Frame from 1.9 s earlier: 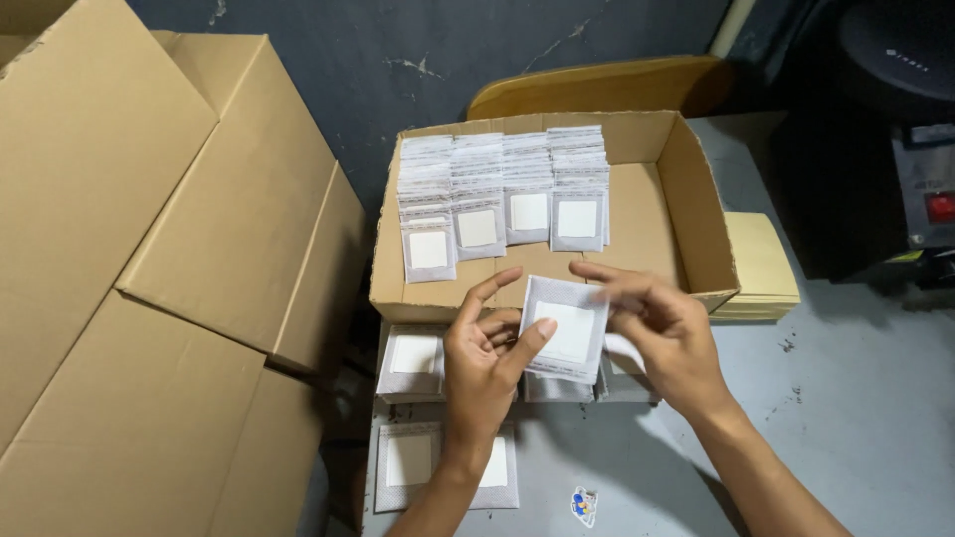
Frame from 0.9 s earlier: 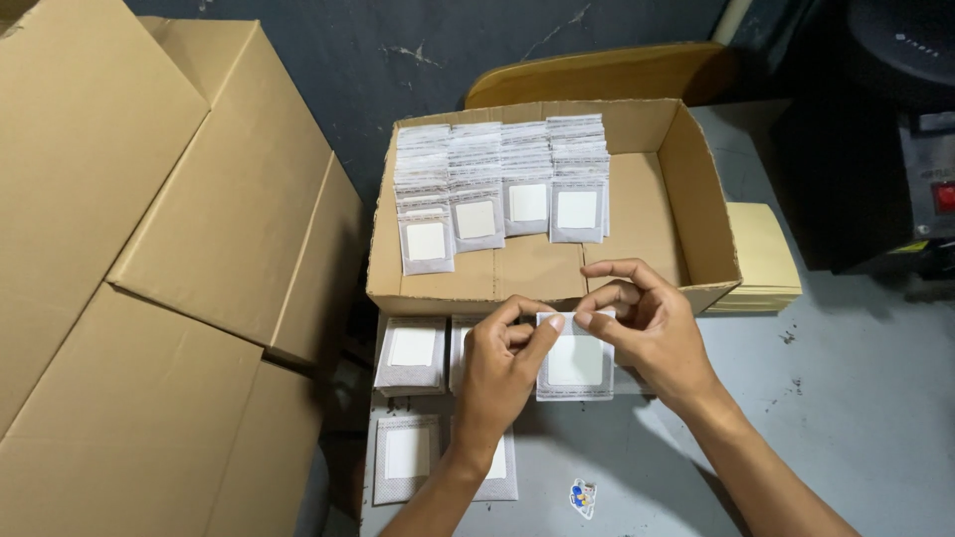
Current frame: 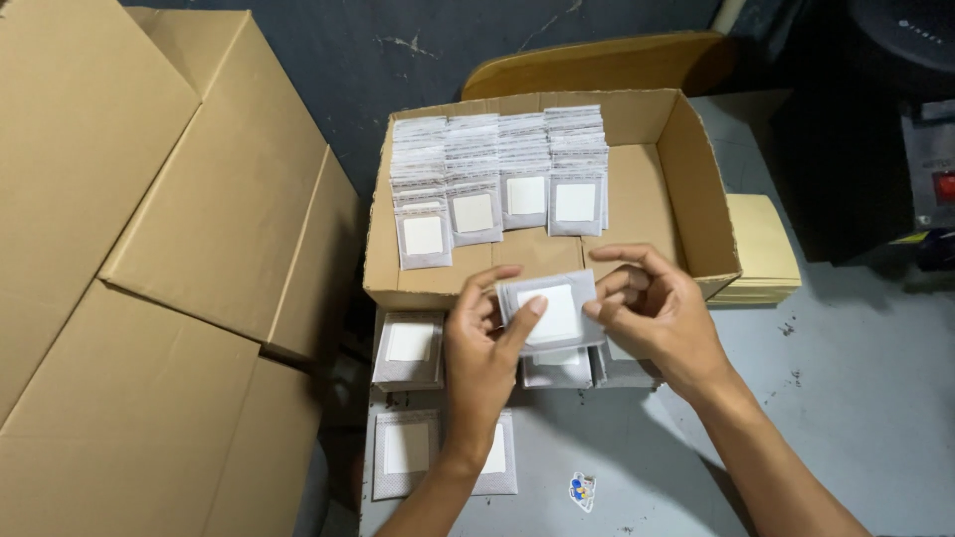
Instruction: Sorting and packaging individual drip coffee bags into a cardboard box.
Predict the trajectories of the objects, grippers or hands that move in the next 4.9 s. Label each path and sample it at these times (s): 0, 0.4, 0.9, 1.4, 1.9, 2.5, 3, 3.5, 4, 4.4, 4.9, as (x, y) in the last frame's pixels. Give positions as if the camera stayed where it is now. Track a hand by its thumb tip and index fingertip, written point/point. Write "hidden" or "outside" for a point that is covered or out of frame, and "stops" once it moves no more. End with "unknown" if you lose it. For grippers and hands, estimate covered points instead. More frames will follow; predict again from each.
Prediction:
small bunch of white drip coffee bags: (549, 312) (557, 315) (541, 311) (559, 290) (561, 305) (576, 304) (562, 298) (556, 290) (548, 295) (510, 332) (396, 468)
left hand: (540, 305)/(516, 271) (561, 323)/(508, 257) (539, 304)/(494, 252) (549, 310)/(490, 245) (548, 310)/(499, 251) (558, 320)/(514, 262) (544, 306)/(496, 255) (528, 297)/(499, 256) (524, 300)/(480, 259) (487, 333)/(460, 296) (382, 459)/(358, 427)
right hand: (591, 314)/(597, 255) (600, 297)/(605, 248) (586, 317)/(590, 256) (589, 300)/(607, 251) (581, 312)/(594, 255) (588, 296)/(605, 241) (576, 314)/(592, 249) (588, 294)/(606, 234) (587, 294)/(608, 259) (561, 318)/(581, 295) (447, 466)/(436, 438)

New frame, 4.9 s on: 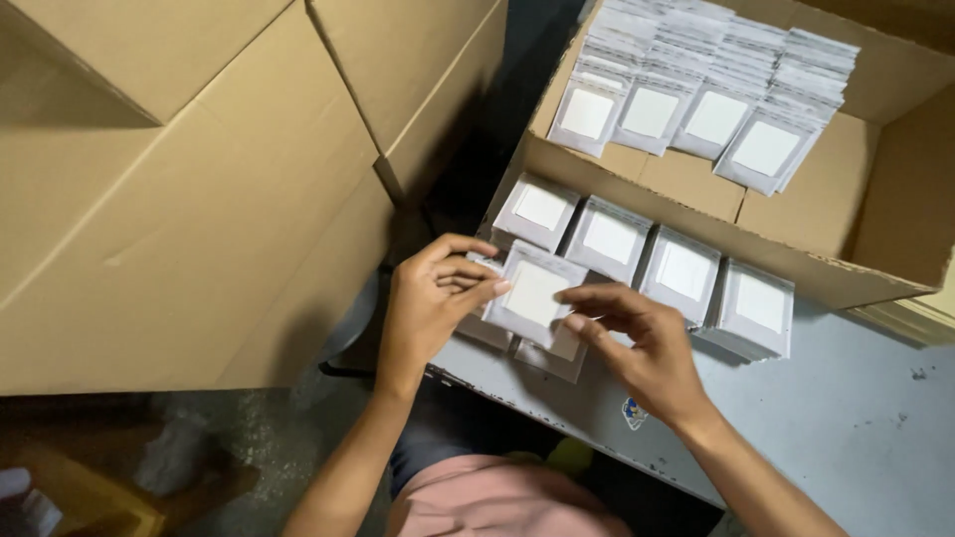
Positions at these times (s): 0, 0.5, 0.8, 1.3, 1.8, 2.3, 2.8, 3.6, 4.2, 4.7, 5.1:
small bunch of white drip coffee bags: (534, 294) (483, 298) (481, 298) (480, 296) (481, 295) (483, 297) (484, 297) (512, 306) stops
left hand: (509, 286)/(494, 250) (464, 292)/(448, 267) (463, 289)/(449, 265) (459, 287)/(446, 268) (462, 294)/(448, 278) (452, 293)/(447, 279) (459, 294)/(451, 281) (523, 195)/(512, 174) (553, 229)/(558, 206) (556, 232)/(557, 211) (573, 228)/(574, 207)
right hand: (565, 320)/(565, 292) (518, 332)/(502, 300) (517, 333)/(502, 301) (517, 335)/(501, 306) (523, 334)/(512, 306) (517, 337)/(505, 312) (518, 339)/(506, 314) (667, 262)/(674, 250) (611, 274)/(598, 251) (609, 276)/(590, 256) (663, 257)/(657, 231)

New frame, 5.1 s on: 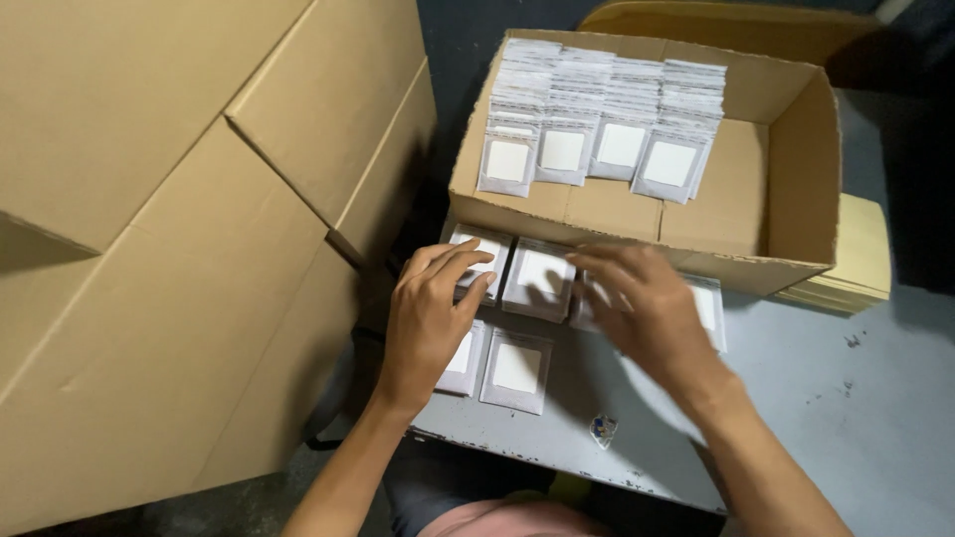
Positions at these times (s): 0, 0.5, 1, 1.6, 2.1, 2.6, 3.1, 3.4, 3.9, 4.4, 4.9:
small bunch of white drip coffee bags: (506, 161) (506, 161) (506, 161) (506, 161) (506, 161) (516, 165) (551, 122) (612, 158) (651, 255) (647, 268) (665, 265)
left hand: (494, 278)/(491, 258) (556, 313)/(558, 287) (561, 306)/(560, 285) (528, 145)/(535, 134) (501, 133)/(526, 108) (496, 126)/(517, 107) (494, 107)/(506, 77) (507, 67)/(518, 67) (664, 214)/(654, 232) (651, 248)/(621, 269) (670, 289)/(651, 252)
right hand: (581, 288)/(568, 266) (608, 328)/(598, 291) (606, 328)/(601, 291) (652, 268)/(654, 259) (576, 168)/(573, 160) (533, 168)/(543, 165) (573, 126)/(580, 114) (654, 169)/(661, 147) (690, 221)/(682, 231) (651, 270)/(655, 251) (691, 254)/(685, 271)

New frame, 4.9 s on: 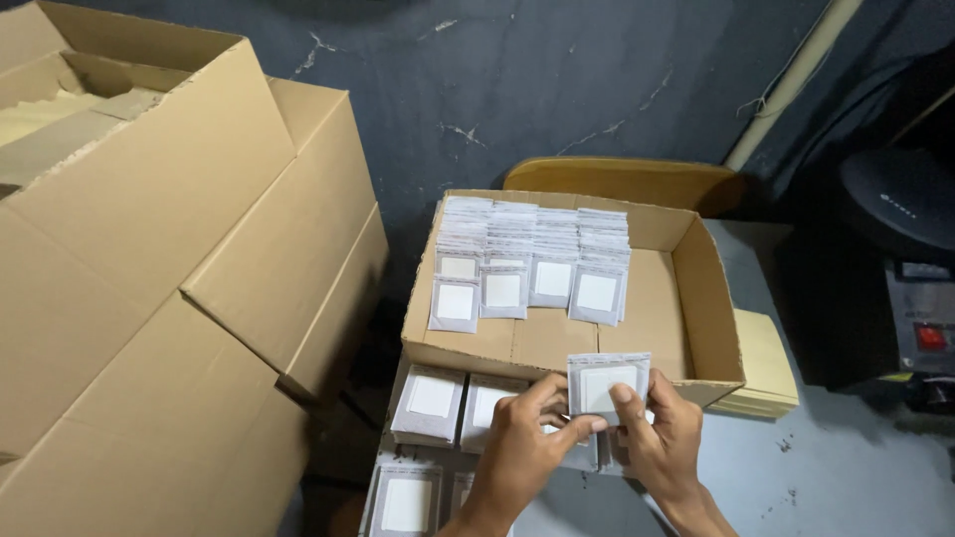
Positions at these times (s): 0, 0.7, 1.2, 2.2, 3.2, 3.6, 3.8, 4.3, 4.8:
small bunch of white drip coffee bags: (607, 389) (600, 361) (605, 409) (572, 373) (582, 376) (577, 368) (575, 363) (580, 370) (578, 378)
left hand: (609, 428)/(588, 392) (584, 391)/(563, 359) (559, 373)/(563, 335) (560, 363)/(528, 319) (575, 380)/(557, 346) (573, 370)/(550, 340) (570, 365)/(544, 335) (581, 380)/(545, 326) (586, 392)/(553, 330)
right hand: (623, 388)/(623, 401) (620, 387)/(619, 377) (617, 401)/(621, 393) (603, 382)/(604, 398) (628, 366)/(615, 376) (603, 386)/(604, 387) (594, 391)/(595, 388) (604, 387)/(603, 389) (610, 382)/(605, 389)

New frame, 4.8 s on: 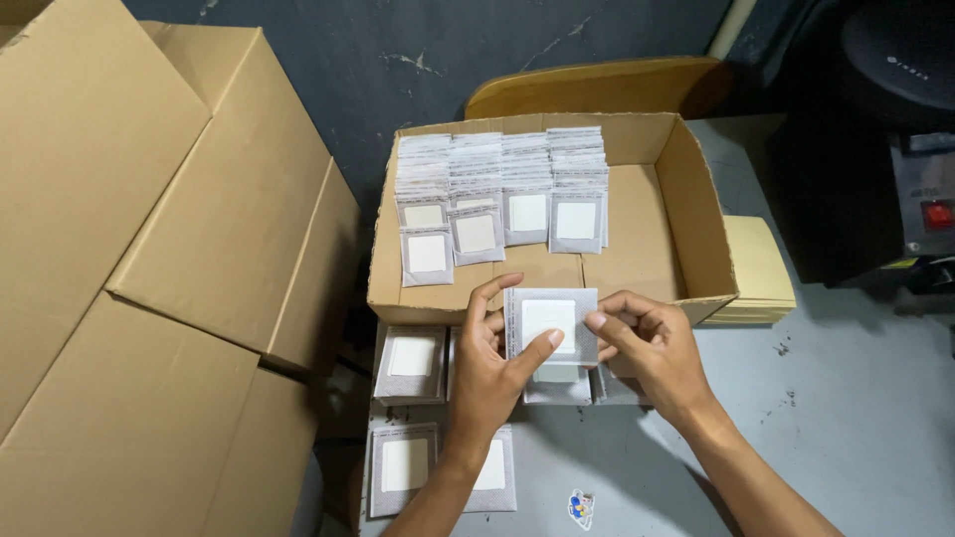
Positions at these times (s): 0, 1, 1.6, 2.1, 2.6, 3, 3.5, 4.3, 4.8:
small bunch of white drip coffee bags: (551, 327) (554, 333) (563, 311) (572, 315) (576, 305) (584, 297) (575, 303) (504, 378) (407, 465)
left hand: (559, 342)/(519, 278) (553, 333)/(514, 273) (564, 343)/(509, 271) (563, 345)/(506, 268) (564, 338)/(524, 283) (563, 336)/(557, 335) (541, 327)/(536, 328) (476, 407)/(446, 375) (354, 506)/(334, 475)
right hand: (588, 324)/(584, 331) (583, 326)/(584, 342) (591, 308)/(592, 324) (572, 337)/(579, 308) (580, 327)/(608, 262) (588, 321)/(622, 254) (586, 319)/(597, 277) (528, 403)/(550, 350) (440, 480)/(433, 451)

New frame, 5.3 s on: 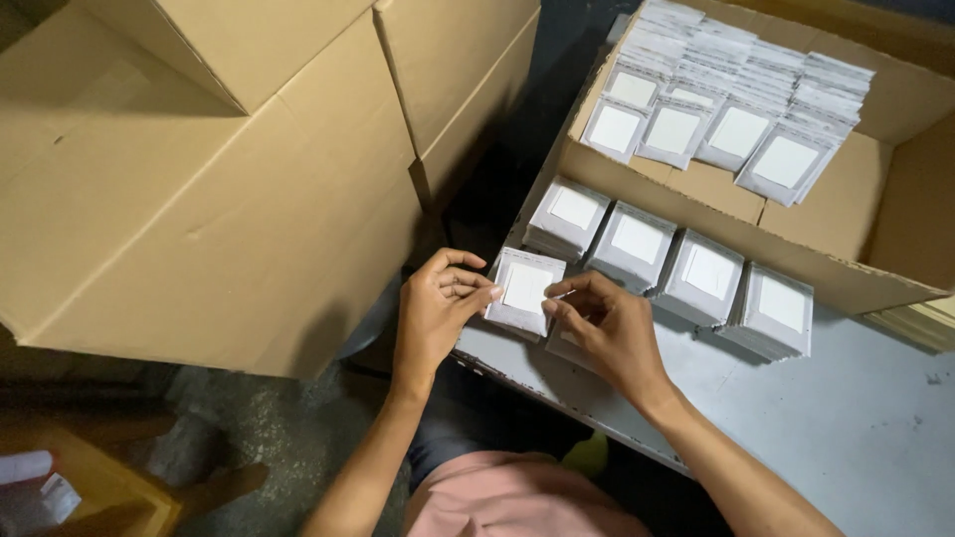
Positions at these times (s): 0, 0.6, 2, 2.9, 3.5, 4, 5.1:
small bunch of white drip coffee bags: (613, 130) (613, 130) (613, 130) (620, 134) (619, 133) (718, 127) (808, 264)
left hand: (502, 290)/(485, 269) (502, 287)/(488, 266) (532, 236)/(524, 228) (624, 108)/(641, 100) (631, 107)/(650, 95) (769, 106)/(716, 56) (886, 204)/(896, 206)
right hand: (542, 307)/(548, 290) (542, 310)/(546, 297) (614, 279)/(618, 292) (633, 153)/(655, 150) (637, 137)/(644, 133) (783, 149)/(792, 141) (938, 225)/(905, 237)

